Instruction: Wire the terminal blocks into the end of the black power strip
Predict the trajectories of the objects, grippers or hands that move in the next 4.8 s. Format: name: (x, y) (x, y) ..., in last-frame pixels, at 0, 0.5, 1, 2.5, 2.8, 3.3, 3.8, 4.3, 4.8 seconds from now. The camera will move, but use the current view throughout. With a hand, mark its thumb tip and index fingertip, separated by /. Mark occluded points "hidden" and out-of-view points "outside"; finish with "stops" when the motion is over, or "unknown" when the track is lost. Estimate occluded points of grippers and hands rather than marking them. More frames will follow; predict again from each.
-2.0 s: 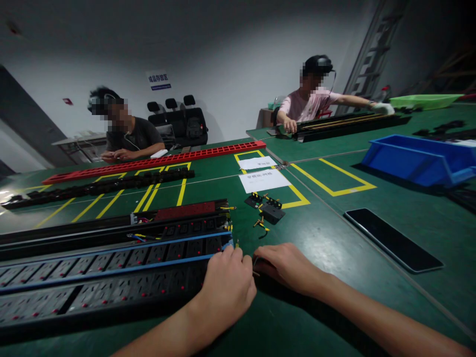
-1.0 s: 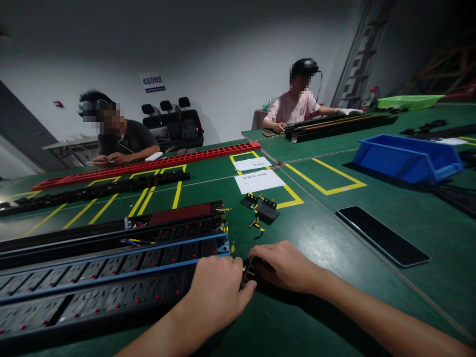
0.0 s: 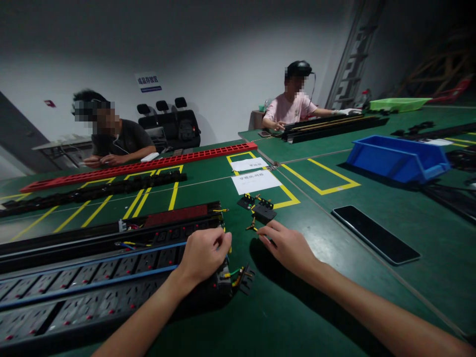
short yellow-green wire: (252, 228) (248, 235) (250, 246) (228, 232) (228, 223) (225, 219) (227, 238) (228, 243) (229, 244)
left hand: (229, 234)/(218, 252) (231, 239)/(231, 239) (246, 256)/(246, 249) (224, 219)/(220, 230) (225, 219)/(219, 227) (227, 225)/(221, 225) (220, 236)/(221, 236) (221, 243)/(222, 243) (223, 243)/(224, 244)
right hand: (264, 236)/(259, 236) (264, 238)/(255, 236) (267, 248)/(256, 242) (267, 221)/(265, 224) stops

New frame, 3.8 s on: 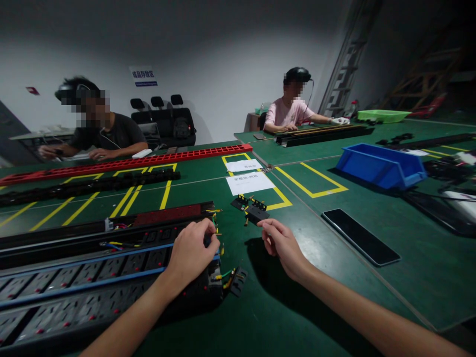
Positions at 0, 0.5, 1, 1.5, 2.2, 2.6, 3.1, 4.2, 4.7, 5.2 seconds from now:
short yellow-green wire: (219, 239) (220, 244) (222, 245) (222, 245) (225, 250) (223, 248) (224, 248) (227, 250) (225, 246) (226, 245)
left hand: (212, 237)/(213, 237) (213, 244)/(215, 244) (215, 244)/(217, 245) (217, 243)/(217, 248) (217, 244)/(216, 247) (221, 244)/(222, 246) (216, 254)/(223, 246) (218, 252)/(226, 256) (218, 255)/(224, 248) (218, 254)/(224, 251)

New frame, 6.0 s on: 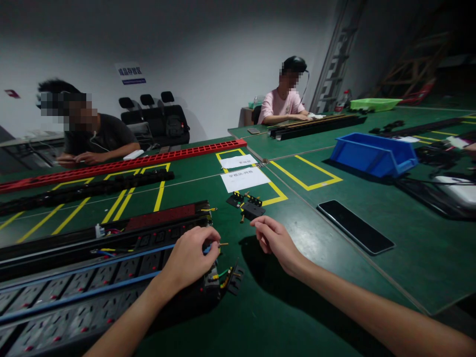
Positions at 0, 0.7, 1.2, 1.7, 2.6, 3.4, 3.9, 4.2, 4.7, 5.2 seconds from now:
black terminal block: (254, 210) (254, 210) (254, 210) (254, 210) (254, 210) (254, 210) (252, 212) (254, 218) (250, 219) (241, 235)
right hand: (255, 223)/(251, 227) (254, 223)/(251, 225) (255, 223)/(252, 226) (254, 223)/(251, 226) (254, 224)/(252, 229) (262, 219)/(263, 212) (262, 212)/(261, 211) (262, 211)/(260, 212) (260, 225)/(256, 212) (252, 238)/(247, 237)

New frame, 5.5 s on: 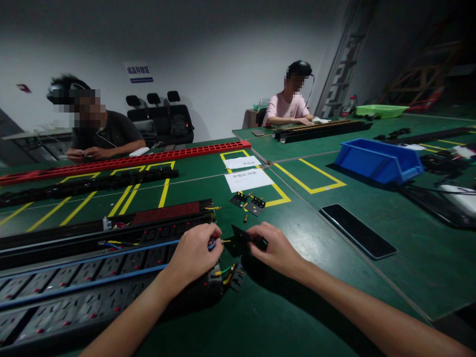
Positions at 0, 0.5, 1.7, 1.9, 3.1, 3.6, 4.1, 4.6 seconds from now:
black terminal block: (242, 238) (233, 244) (240, 237) (234, 243) (229, 247) stops
left hand: (217, 240)/(221, 240) (216, 240)/(220, 240) (216, 240)/(220, 245) (216, 240)/(220, 244) (216, 241)/(220, 245) (215, 240)/(220, 245) (212, 236)/(225, 231) (215, 240)/(228, 237)
right hand: (253, 245)/(246, 242) (245, 251)/(234, 247) (252, 242)/(241, 242) (250, 248)/(235, 245) (250, 255)/(232, 246) (250, 257)/(228, 237) (244, 256)/(230, 238) (248, 251)/(229, 242)

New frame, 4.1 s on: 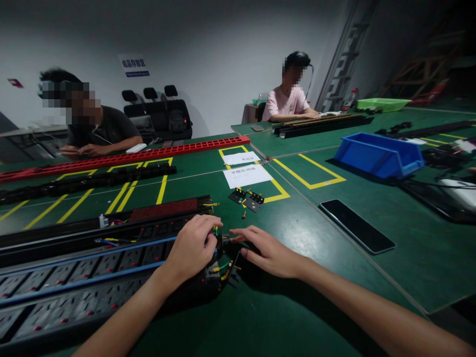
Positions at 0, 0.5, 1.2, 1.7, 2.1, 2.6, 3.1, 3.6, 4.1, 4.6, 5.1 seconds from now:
left hand: (210, 233)/(223, 228) (212, 236)/(226, 234) (215, 234)/(227, 235) (216, 237)/(227, 237) (227, 243)/(227, 237) (230, 247)/(227, 236) stops
right hand: (242, 253)/(227, 234) (245, 247)/(226, 238) (243, 246)/(228, 243) (240, 247)/(227, 242) (243, 245)/(229, 237) (241, 248)/(228, 237) (242, 246)/(229, 238) (250, 241)/(231, 233) (256, 248)/(230, 240) stops

